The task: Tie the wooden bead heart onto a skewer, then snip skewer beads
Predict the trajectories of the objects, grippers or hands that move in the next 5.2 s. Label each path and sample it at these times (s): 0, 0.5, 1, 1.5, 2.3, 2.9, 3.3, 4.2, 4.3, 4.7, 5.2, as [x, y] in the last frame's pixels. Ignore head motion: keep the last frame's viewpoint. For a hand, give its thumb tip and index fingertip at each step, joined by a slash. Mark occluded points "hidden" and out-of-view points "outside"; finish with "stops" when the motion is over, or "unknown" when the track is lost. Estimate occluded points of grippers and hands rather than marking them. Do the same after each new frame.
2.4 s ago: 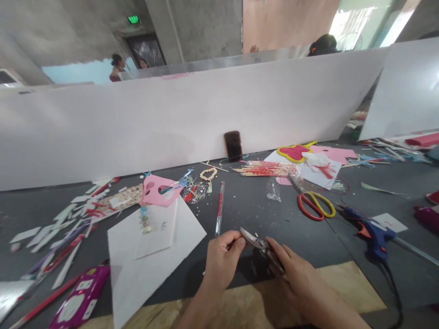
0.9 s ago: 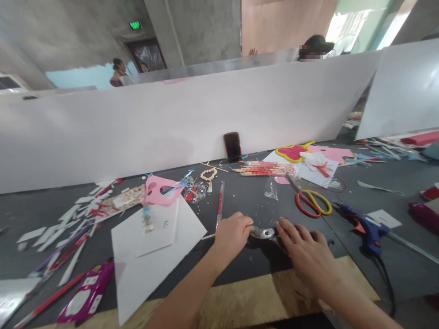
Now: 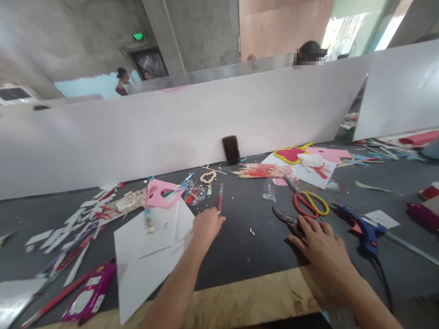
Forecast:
red-handled pruning shears: [294, 224] [288, 227] [288, 227] [288, 227] [288, 227] [291, 223] [276, 224] [249, 232] [247, 237] [241, 241] [242, 243]
thin wooden stick: [196, 228] [208, 240] [227, 259] [237, 250] [221, 240] [212, 234] [226, 233] [224, 233] [221, 234] [211, 243] [213, 246]
clear and red plastic stick wrapper: [220, 201] [252, 213] [259, 236] [260, 248] [93, 213] [102, 240] stops
left hand: [222, 217]/[217, 216] [239, 230]/[236, 237] [265, 258]/[266, 265] [253, 247]/[255, 243] [120, 208]/[115, 205] [224, 222]/[228, 219] [238, 222]/[241, 221] [235, 224]/[239, 224] [231, 225]/[235, 225] [224, 231]/[229, 233] [226, 236]/[232, 241]
right hand: [294, 233]/[297, 219] [287, 239]/[273, 222] [276, 251]/[265, 250] [271, 250]/[264, 247] [294, 243]/[288, 236] [297, 235]/[296, 225] [282, 234]/[286, 242] [263, 246]/[253, 238] [260, 249]/[250, 240] [254, 254]/[245, 244] [253, 259]/[248, 230]

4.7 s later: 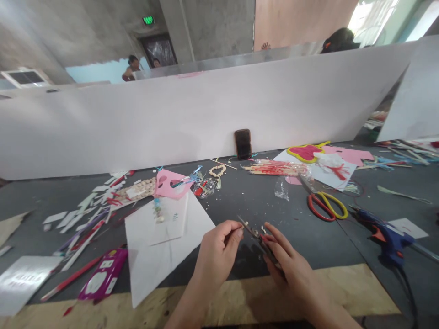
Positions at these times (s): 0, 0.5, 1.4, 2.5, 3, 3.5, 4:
red-handled pruning shears: [265, 243] [265, 245] [280, 245] [282, 251] [307, 237] [315, 228] [316, 228]
thin wooden stick: [227, 240] [229, 244] [242, 244] [244, 238] [237, 230] [239, 201] [242, 226]
left hand: [241, 229]/[245, 231] [243, 235]/[249, 240] [258, 235]/[262, 245] [260, 232]/[262, 243] [252, 227]/[252, 227] [261, 195]/[260, 194] [262, 220]/[263, 226]
right hand: [269, 254]/[260, 244] [268, 260]/[263, 230] [286, 256]/[277, 226] [283, 271]/[270, 244] [303, 242]/[291, 233] [311, 226]/[301, 220] [310, 227]/[299, 226]

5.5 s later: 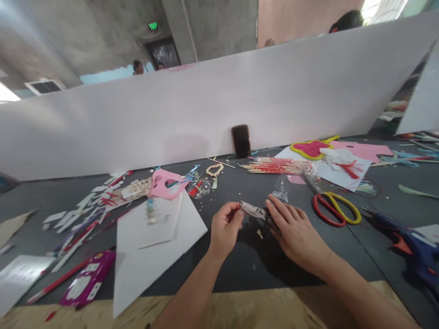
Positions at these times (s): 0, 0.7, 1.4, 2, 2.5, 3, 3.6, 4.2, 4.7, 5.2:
left hand: [244, 207]/[245, 209] [245, 209]/[247, 211] [249, 211]/[250, 219] [247, 211]/[249, 216] [247, 213]/[251, 222] [249, 215]/[252, 219] [251, 217]/[253, 223] [248, 214]/[252, 221] [248, 217]/[253, 224] [248, 213]/[251, 216]
right hand: [273, 223]/[265, 203] [274, 222]/[265, 203] [270, 226]/[265, 200] [273, 225]/[265, 201] [274, 227]/[264, 203] [277, 229]/[263, 205] stops

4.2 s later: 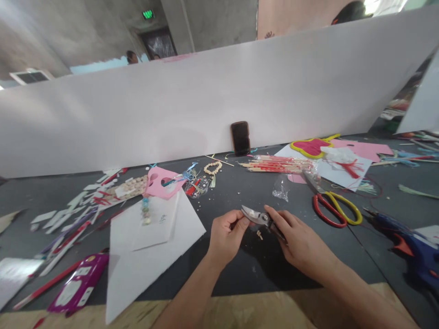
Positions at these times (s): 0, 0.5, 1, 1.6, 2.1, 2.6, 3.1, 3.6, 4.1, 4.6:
red-handled pruning shears: [268, 221] [269, 224] [268, 220] [268, 220] [269, 225] [270, 226] [300, 203] [295, 202] stops
thin wooden stick: [230, 227] [232, 227] [232, 223] [232, 225] [233, 228] [233, 228] [213, 202] [215, 190] [234, 222] [233, 237]
left hand: [249, 216]/[253, 223] [249, 219]/[253, 226] [249, 215]/[251, 217] [250, 215]/[254, 224] [250, 218]/[255, 226] [250, 219]/[253, 227] [229, 195]/[231, 190] [233, 184]/[229, 182] [249, 223]/[254, 225] [256, 236]/[259, 235]
right hand: [282, 233]/[265, 207] [277, 233]/[264, 211] [280, 231]/[266, 207] [281, 232]/[265, 206] [283, 237]/[264, 212] [281, 236]/[264, 211] [291, 203]/[288, 193] [286, 204]/[284, 197] [284, 207]/[283, 203] [284, 207]/[283, 203]

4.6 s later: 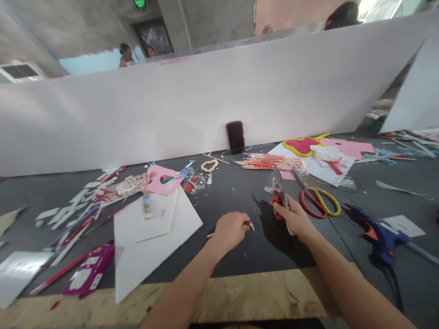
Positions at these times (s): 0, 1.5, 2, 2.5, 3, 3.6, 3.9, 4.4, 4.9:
red-handled pruning shears: [280, 196] [264, 238] [263, 241] [265, 244] [266, 244] [266, 242] [266, 242] [266, 247] [266, 251]
thin wooden stick: [227, 228] [225, 242] [224, 245] stops
left hand: [247, 227]/[251, 227] [244, 234]/[247, 240] [244, 236]/[247, 241] [242, 236]/[248, 247] [244, 240]/[248, 246] [244, 235]/[250, 245] [244, 237]/[250, 248] [243, 236]/[248, 246] [241, 234]/[246, 245]
right hand: [272, 202]/[271, 199] [276, 249]/[260, 223] [283, 256]/[260, 227] [285, 258]/[262, 224] [287, 265]/[260, 230] [285, 256]/[262, 225] [287, 261]/[261, 229] [280, 265]/[260, 234] [274, 267]/[256, 239]

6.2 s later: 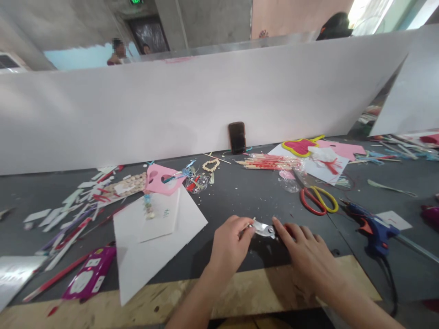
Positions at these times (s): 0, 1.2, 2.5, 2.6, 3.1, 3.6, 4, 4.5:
red-handled pruning shears: [276, 234] [277, 232] [283, 227] [293, 217] [291, 223] [298, 226] [299, 227] [287, 232]
thin wooden stick: [239, 235] [251, 259] [253, 261] [253, 260] [243, 248] [229, 241] [236, 232] [259, 263]
left hand: [251, 227]/[254, 225] [255, 227]/[248, 232] [259, 228]/[252, 232] [259, 228]/[252, 231] [255, 225]/[250, 220] [244, 234]/[246, 235] [253, 223]/[255, 227] [290, 269]/[285, 246]
right hand: [300, 245]/[272, 219] [297, 246]/[274, 219] [304, 242]/[280, 215] [304, 232]/[290, 205] [298, 234]/[289, 214] [299, 233]/[294, 219] [300, 233]/[295, 224] [283, 229]/[278, 229]

